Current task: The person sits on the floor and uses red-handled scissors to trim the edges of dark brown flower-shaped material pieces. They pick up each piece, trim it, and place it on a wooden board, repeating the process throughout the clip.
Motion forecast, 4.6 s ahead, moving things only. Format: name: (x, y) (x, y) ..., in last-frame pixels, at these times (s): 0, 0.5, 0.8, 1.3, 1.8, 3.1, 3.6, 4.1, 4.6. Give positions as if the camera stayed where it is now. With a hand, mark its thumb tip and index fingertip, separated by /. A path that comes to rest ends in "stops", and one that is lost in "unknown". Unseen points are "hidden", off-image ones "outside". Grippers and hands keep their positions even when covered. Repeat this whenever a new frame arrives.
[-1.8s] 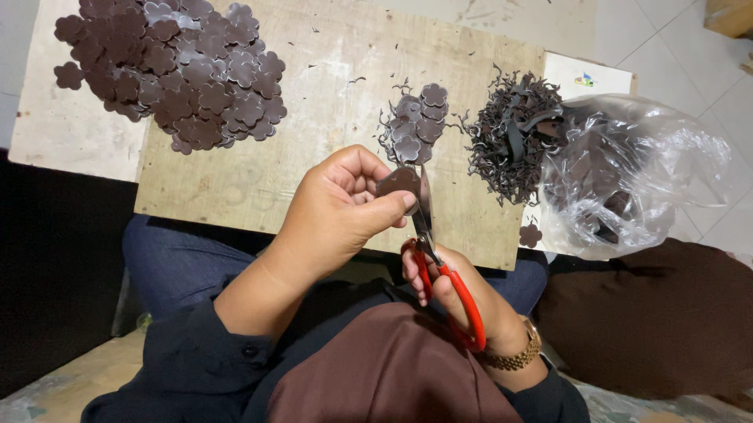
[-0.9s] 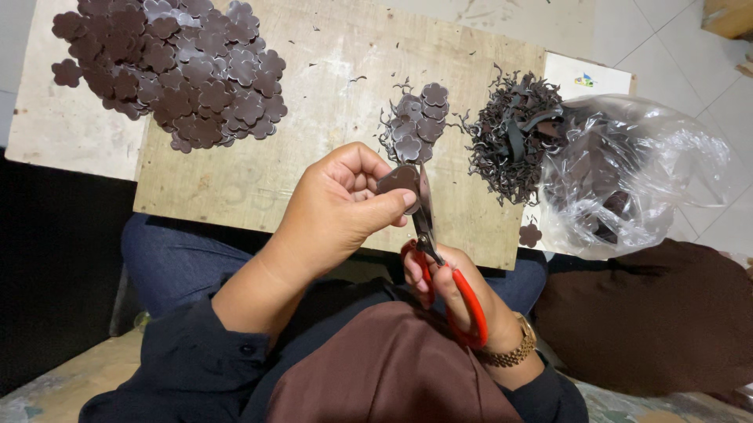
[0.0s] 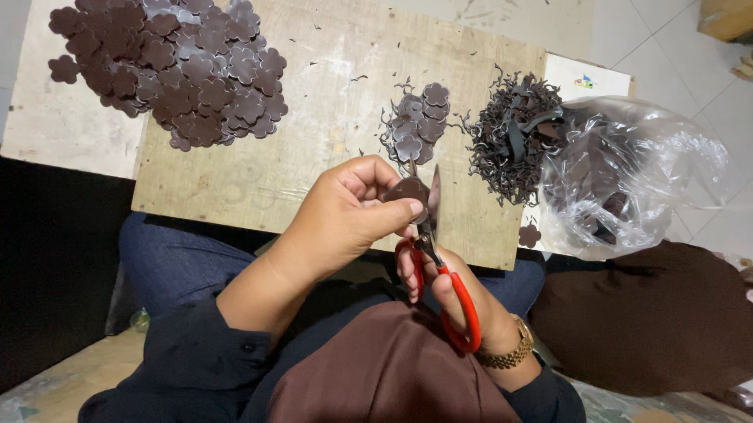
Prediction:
left hand: (413, 206)/(404, 200) (413, 205)/(405, 199) (412, 209)/(404, 212) (424, 208)/(413, 215) (405, 200)/(403, 192) (407, 199)/(408, 200) (407, 199)/(409, 202) (408, 209)/(403, 220) (407, 208)/(409, 216)
right hand: (445, 277)/(403, 274) (447, 276)/(407, 279) (450, 275)/(395, 259) (440, 258)/(410, 264) (434, 260)/(416, 265) (437, 272)/(402, 271) (440, 273)/(413, 281) (445, 279)/(409, 279) (443, 273)/(414, 283)

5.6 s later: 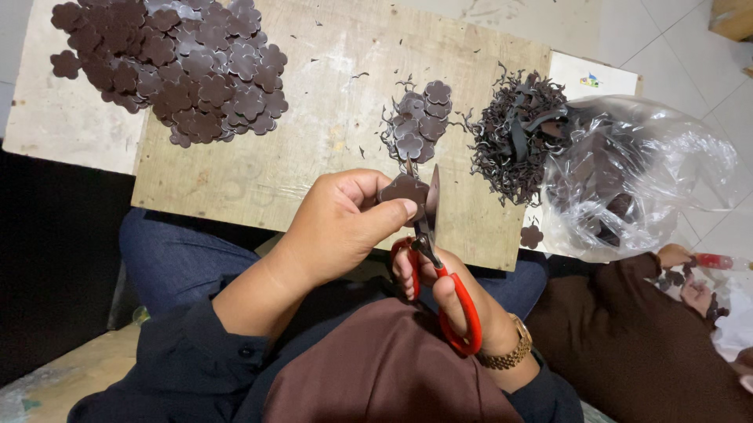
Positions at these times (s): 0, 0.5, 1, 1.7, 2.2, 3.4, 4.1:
left hand: (408, 208)/(407, 216) (406, 208)/(409, 216) (404, 203)/(413, 206) (400, 206)/(398, 213) (399, 207)/(401, 214) (400, 207)/(395, 205) (413, 211)/(411, 207)
right hand: (449, 282)/(401, 275) (449, 280)/(406, 276) (446, 282)/(408, 279) (438, 280)/(415, 285) (439, 281)/(412, 284) (436, 276)/(409, 279) (444, 282)/(396, 273)

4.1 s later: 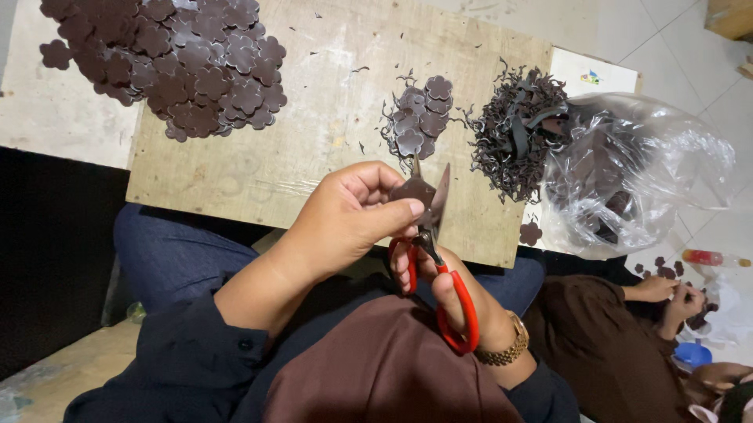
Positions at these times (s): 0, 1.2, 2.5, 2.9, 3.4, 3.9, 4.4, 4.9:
dark brown flower-shaped piece: (413, 197) (398, 197) (412, 196) (408, 193) (404, 194) (405, 194) (395, 190) (384, 185)
left hand: (415, 208)/(412, 204) (400, 205)/(403, 204) (415, 198)/(409, 205) (405, 197)/(406, 196) (401, 191)/(408, 195) (402, 192)/(409, 198) (394, 186)/(396, 193) (389, 184)/(389, 188)
right hand: (446, 279)/(396, 270) (437, 271)/(389, 268) (426, 253)/(400, 255) (430, 258)/(409, 268) (431, 262)/(406, 268) (432, 257)/(408, 272) (431, 264)/(412, 276) (425, 262)/(411, 277)

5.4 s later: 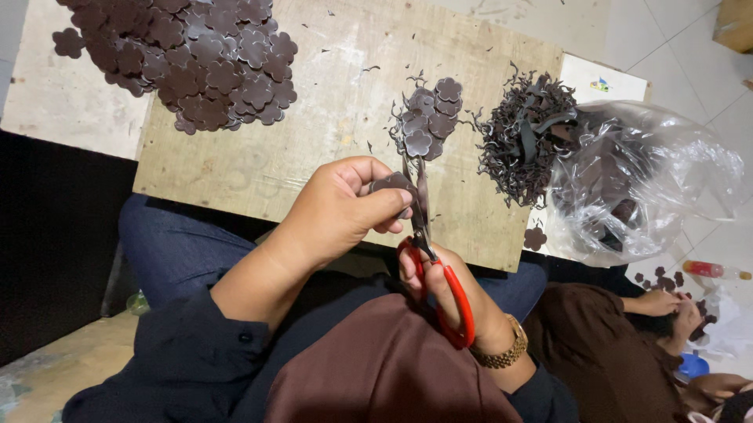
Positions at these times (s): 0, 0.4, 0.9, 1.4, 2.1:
left hand: (405, 195)/(404, 196) (402, 192)/(400, 193) (404, 191)/(401, 187) (403, 190)/(398, 188) (402, 197)/(388, 171)

